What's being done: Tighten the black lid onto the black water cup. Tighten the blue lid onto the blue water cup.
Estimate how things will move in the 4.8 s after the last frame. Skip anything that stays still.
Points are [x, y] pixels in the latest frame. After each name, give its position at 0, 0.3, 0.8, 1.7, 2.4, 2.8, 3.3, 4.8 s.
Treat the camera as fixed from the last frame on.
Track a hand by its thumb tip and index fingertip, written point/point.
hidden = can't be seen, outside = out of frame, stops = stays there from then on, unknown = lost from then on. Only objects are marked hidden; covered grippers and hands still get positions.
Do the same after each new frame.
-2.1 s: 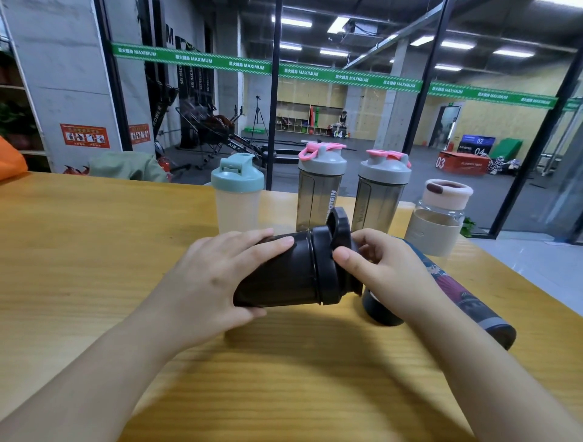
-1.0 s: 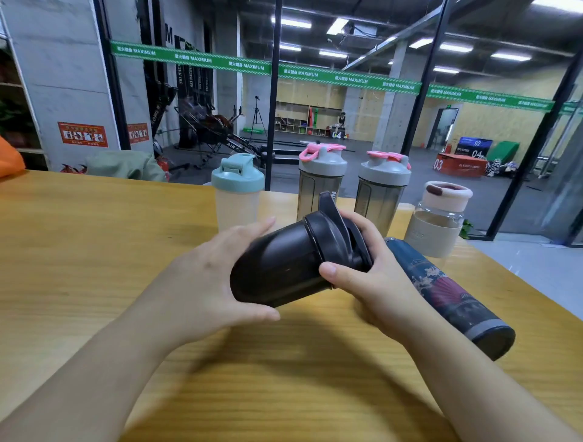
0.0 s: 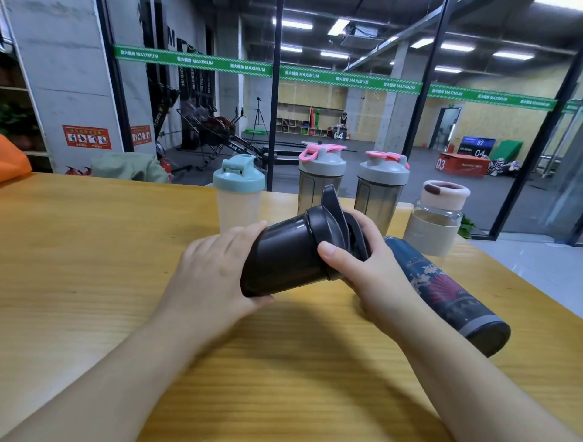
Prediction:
black shaker bottle with lid: [297, 252] [296, 242] [280, 238] [257, 235] [261, 230] stops
blue floral thermos: [444, 293] [444, 293] [444, 293] [444, 293] [444, 293] [444, 284] [441, 282] [359, 272]
blue thermos lid: [365, 304] [365, 304] [365, 304] [365, 304] [365, 304] [365, 304] [402, 286] [262, 273]
left hand: [272, 305]/[263, 226] [278, 295]/[262, 218] [286, 286]/[252, 227] [275, 266]/[238, 225] [316, 296]/[302, 264] [388, 317]/[365, 258] [395, 311]/[369, 255] [250, 255]/[265, 247]
right hand: [324, 253]/[332, 208] [320, 253]/[350, 199] [309, 261]/[323, 207] [307, 270]/[311, 235] [373, 249]/[370, 234] [391, 265]/[401, 234] [398, 271]/[418, 259] [358, 303]/[343, 241]

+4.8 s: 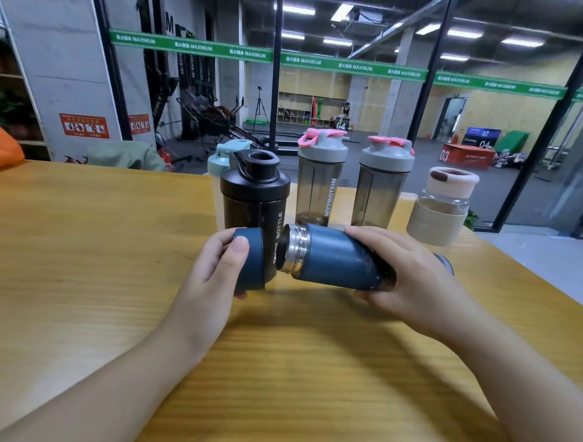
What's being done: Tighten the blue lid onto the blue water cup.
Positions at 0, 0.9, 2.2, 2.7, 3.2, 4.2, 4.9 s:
blue floral thermos: [360, 261] [345, 270] [341, 270] stops
blue thermos lid: [249, 260] [262, 264] stops
left hand: [242, 242]/[260, 234] [265, 256]/[266, 236] [256, 255]/[265, 253] [267, 304]/[275, 228] [260, 254]/[262, 249] [256, 279]/[264, 239] [248, 255]/[258, 250]
right hand: [358, 294]/[343, 229] [343, 308]/[325, 238] [339, 309]/[324, 237] stops

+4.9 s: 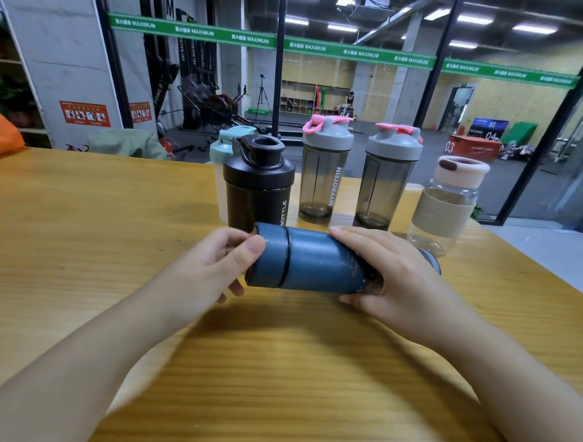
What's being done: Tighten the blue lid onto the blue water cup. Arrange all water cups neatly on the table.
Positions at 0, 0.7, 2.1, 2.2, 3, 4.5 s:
blue floral thermos: [350, 262] [351, 263] [347, 265] [346, 266] [344, 263] [364, 213]
blue thermos lid: [269, 255] [273, 255] [268, 261] [267, 262] [261, 259] [390, 136]
left hand: [253, 243]/[262, 239] [281, 285]/[267, 208] [272, 300]/[275, 227] [267, 305]/[278, 228] [280, 296]/[275, 233] [373, 284]/[333, 208]
right hand: [343, 302]/[330, 227] [343, 301]/[330, 227] [341, 300]/[327, 230] [340, 303]/[326, 232] [348, 293]/[324, 228] [334, 235]/[381, 180]

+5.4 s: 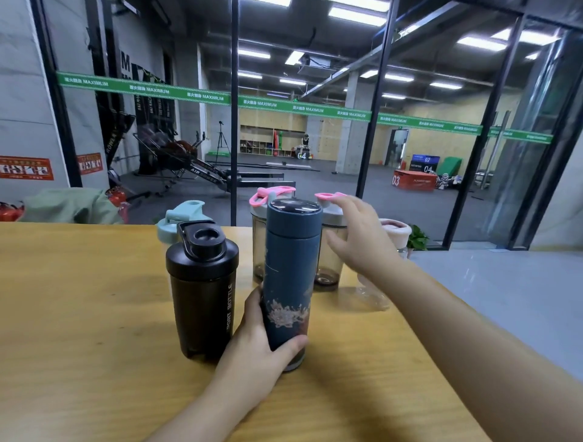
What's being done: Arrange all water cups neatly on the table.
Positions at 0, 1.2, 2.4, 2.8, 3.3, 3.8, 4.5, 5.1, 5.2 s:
gray shaker with pink cap: [331, 244] [338, 264] [363, 285] stops
clear bottle with pink lid and sleeve: [383, 269] [383, 269] [383, 269] [396, 269] [407, 272] [420, 322] [330, 345] stops
left hand: [306, 331]/[259, 274] [302, 336]/[263, 276] [299, 337]/[259, 278] [304, 337]/[258, 278] [301, 334]/[258, 279] [298, 338]/[261, 285] [287, 337]/[266, 286] [288, 332]/[267, 277] [286, 333]/[260, 280]
right hand: [326, 227]/[328, 194] [322, 241]/[335, 201] [408, 203]/[398, 215] [376, 240]/[385, 218] [396, 234]/[439, 217] [407, 271]/[460, 242] [306, 312]/[357, 253] [323, 246]/[347, 214] [304, 227]/[331, 190]

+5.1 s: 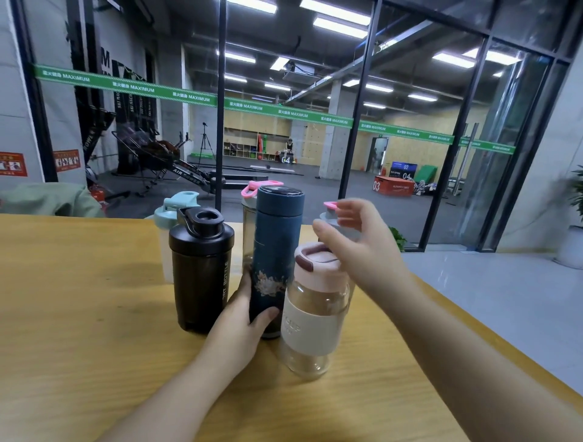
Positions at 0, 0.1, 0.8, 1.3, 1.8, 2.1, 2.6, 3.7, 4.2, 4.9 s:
blue floral thermos: [275, 267] [275, 267] [289, 228] [308, 220] [319, 218] [320, 219] [322, 223] [320, 237] stops
blue thermos lid: [281, 200] [280, 200] [294, 170] [313, 174] [325, 185] [326, 187] [332, 189] [340, 189] stops
gray shaker with pink cap: [251, 226] [251, 226] [251, 226] [251, 226] [251, 226] [251, 226] [251, 226] [260, 219] [262, 219] [265, 225]
clear bottle with pink lid and sleeve: [314, 312] [314, 312] [314, 312] [314, 312] [317, 311] [317, 311] [318, 313] [282, 289] [276, 287] [277, 286]
left hand: [277, 304]/[260, 253] [276, 305]/[254, 257] [280, 299]/[267, 258] [287, 293]/[293, 274] [302, 303]/[300, 271] [313, 316]/[298, 269] [329, 347]/[300, 269] [298, 315]/[260, 258] [294, 310]/[246, 251] [291, 311]/[248, 253]
right hand: [309, 221]/[329, 197] [293, 207]/[316, 179] [274, 176]/[297, 176] [298, 176]/[318, 176] [313, 192]/[332, 192] [316, 193]/[336, 191] [321, 194]/[337, 196] [262, 201]/[263, 181] [243, 207]/[254, 193] [246, 199]/[273, 173]

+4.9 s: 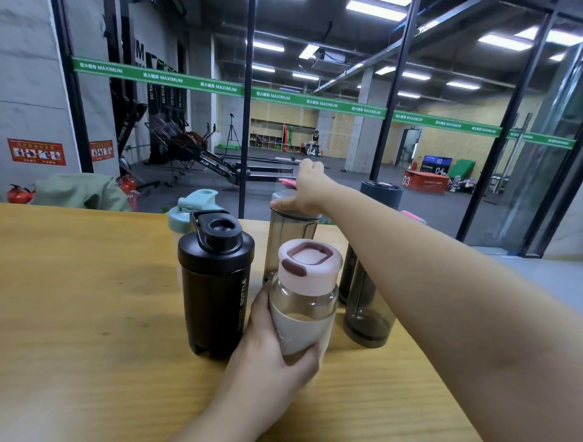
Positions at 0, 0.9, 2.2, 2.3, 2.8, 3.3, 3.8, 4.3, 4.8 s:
gray shaker with pink cap: [291, 233] [318, 172] [435, 323] [433, 329] [422, 335] stops
clear bottle with pink lid and sleeve: [303, 309] [301, 311] [300, 307] [301, 307] [302, 304] [311, 296] [315, 287] [321, 283] [324, 286]
left hand: [322, 347]/[271, 270] [315, 346]/[277, 286] [316, 354]/[277, 290] [315, 355]/[278, 290] [315, 346]/[273, 281] [314, 327]/[276, 275] [313, 318]/[283, 271] [318, 312]/[290, 264] [323, 315]/[293, 265]
right hand: [270, 201]/[302, 171] [317, 165]/[325, 103] [455, 298]/[427, 219] [447, 307]/[421, 229] [445, 317]/[419, 239] [446, 240]/[414, 208] [360, 231]/[380, 217] [373, 230]/[391, 224] [364, 233]/[395, 229]

